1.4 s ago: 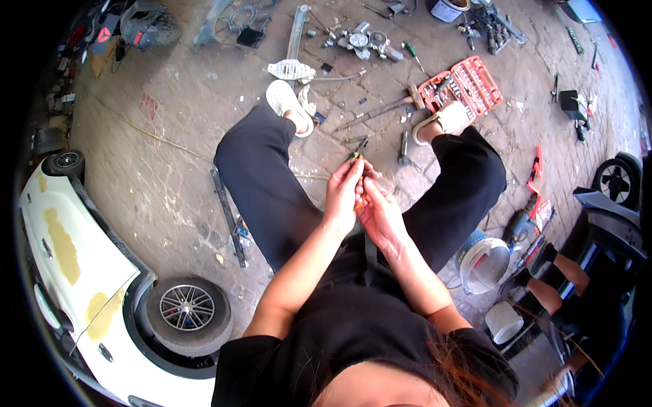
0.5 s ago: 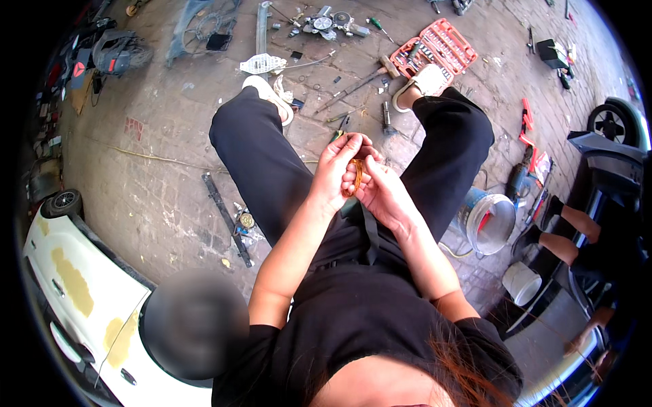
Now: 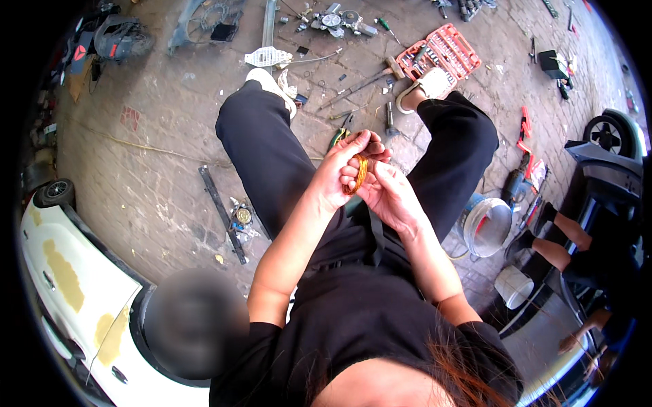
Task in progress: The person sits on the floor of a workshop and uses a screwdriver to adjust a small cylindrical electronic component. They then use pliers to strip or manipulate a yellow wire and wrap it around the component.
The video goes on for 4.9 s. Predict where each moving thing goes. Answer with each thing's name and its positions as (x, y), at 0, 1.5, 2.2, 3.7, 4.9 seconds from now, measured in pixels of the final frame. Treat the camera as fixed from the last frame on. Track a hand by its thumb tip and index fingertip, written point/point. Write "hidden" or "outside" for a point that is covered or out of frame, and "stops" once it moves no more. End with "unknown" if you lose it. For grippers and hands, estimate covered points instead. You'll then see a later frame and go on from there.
coil of yellow wire: (358, 174) (370, 164) (424, 114) (371, 156) (401, 133)
left hand: (362, 131)/(375, 138) (361, 148)/(370, 141) (376, 153)/(381, 151) (378, 171)/(369, 146) (375, 165)/(377, 162)
right hand: (381, 162)/(352, 161) (379, 146)/(365, 153) (429, 119)/(421, 110) (372, 159)/(363, 153) (418, 131)/(409, 125)

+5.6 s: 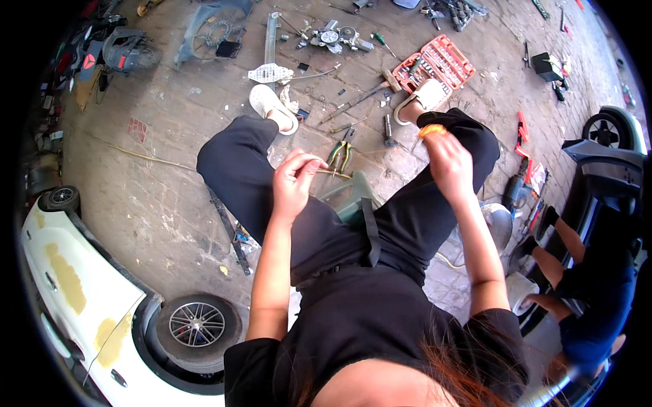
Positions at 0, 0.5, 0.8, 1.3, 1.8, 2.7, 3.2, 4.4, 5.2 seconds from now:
coil of yellow wire: (431, 131) (387, 231) (392, 201) (419, 190) (371, 192) (367, 184) (445, 131) (373, 175) (379, 165)
left hand: (321, 161)/(324, 164) (327, 157)/(324, 143) (477, 299)/(488, 277) (432, 173)/(432, 154) (363, 177)/(363, 178) (362, 166)/(369, 161) (361, 163)/(365, 167) (357, 161)/(360, 162) (366, 166)/(365, 165)
right hand: (431, 149)/(427, 137) (395, 228)/(388, 236) (412, 189)/(401, 200) (439, 181)/(426, 176) (378, 193)/(373, 189) (381, 172)/(371, 177) (465, 138)/(456, 125) (377, 180)/(375, 168) (392, 151)/(375, 166)

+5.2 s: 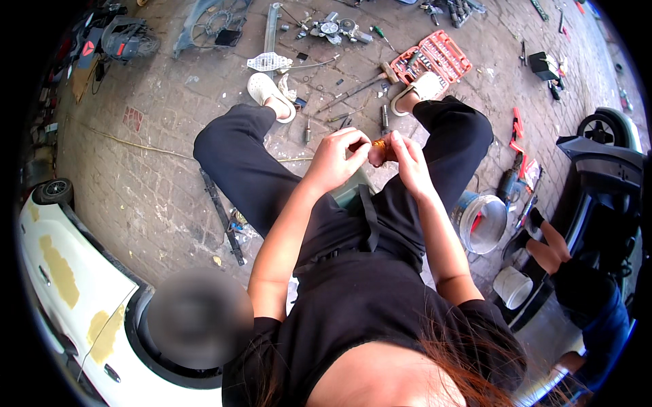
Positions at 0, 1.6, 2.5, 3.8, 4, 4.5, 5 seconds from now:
coil of yellow wire: (380, 148) (361, 157) (436, 99) (383, 187) (420, 106) (405, 106) (378, 133)
left hand: (368, 148)/(366, 147) (323, 133)/(368, 145) (366, 170)/(369, 168) (346, 169)/(342, 172) (347, 173)/(346, 174) (352, 169)/(355, 172) (348, 163)/(350, 170)
right hand: (393, 133)/(376, 149) (358, 156)/(353, 152) (432, 104)/(432, 100) (417, 160)/(382, 186) (446, 123)/(419, 98) (447, 124)/(402, 99) (436, 128)/(379, 124)

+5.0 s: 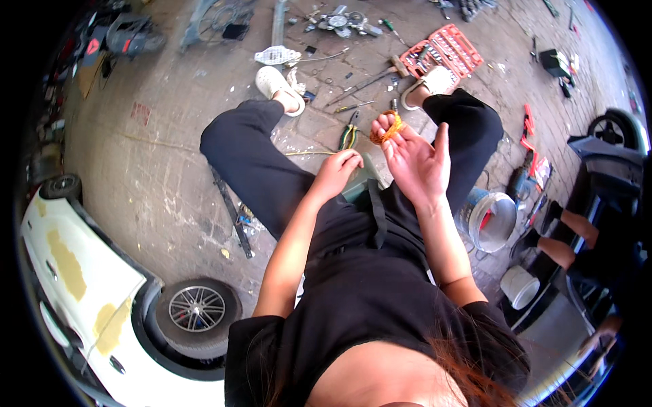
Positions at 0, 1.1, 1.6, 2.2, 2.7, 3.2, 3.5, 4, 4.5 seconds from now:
coil of yellow wire: (388, 127) (375, 153) (375, 159) (369, 162) (370, 163) (377, 167) (414, 134) (377, 198) (368, 161)
left hand: (357, 158)/(359, 165) (355, 177)/(342, 144) (373, 173)/(373, 143) (344, 143)/(365, 147) (355, 159)/(366, 159) (344, 167)/(344, 154) (384, 178)/(386, 170) (363, 176)/(363, 175) (355, 152)/(358, 152)
right hand: (447, 124)/(389, 118) (396, 142)/(379, 145) (388, 151)/(374, 149) (387, 150)/(370, 153) (387, 149)/(372, 155) (393, 153)/(377, 159) (423, 141)/(403, 137) (379, 168)/(376, 196) (370, 161)/(373, 159)

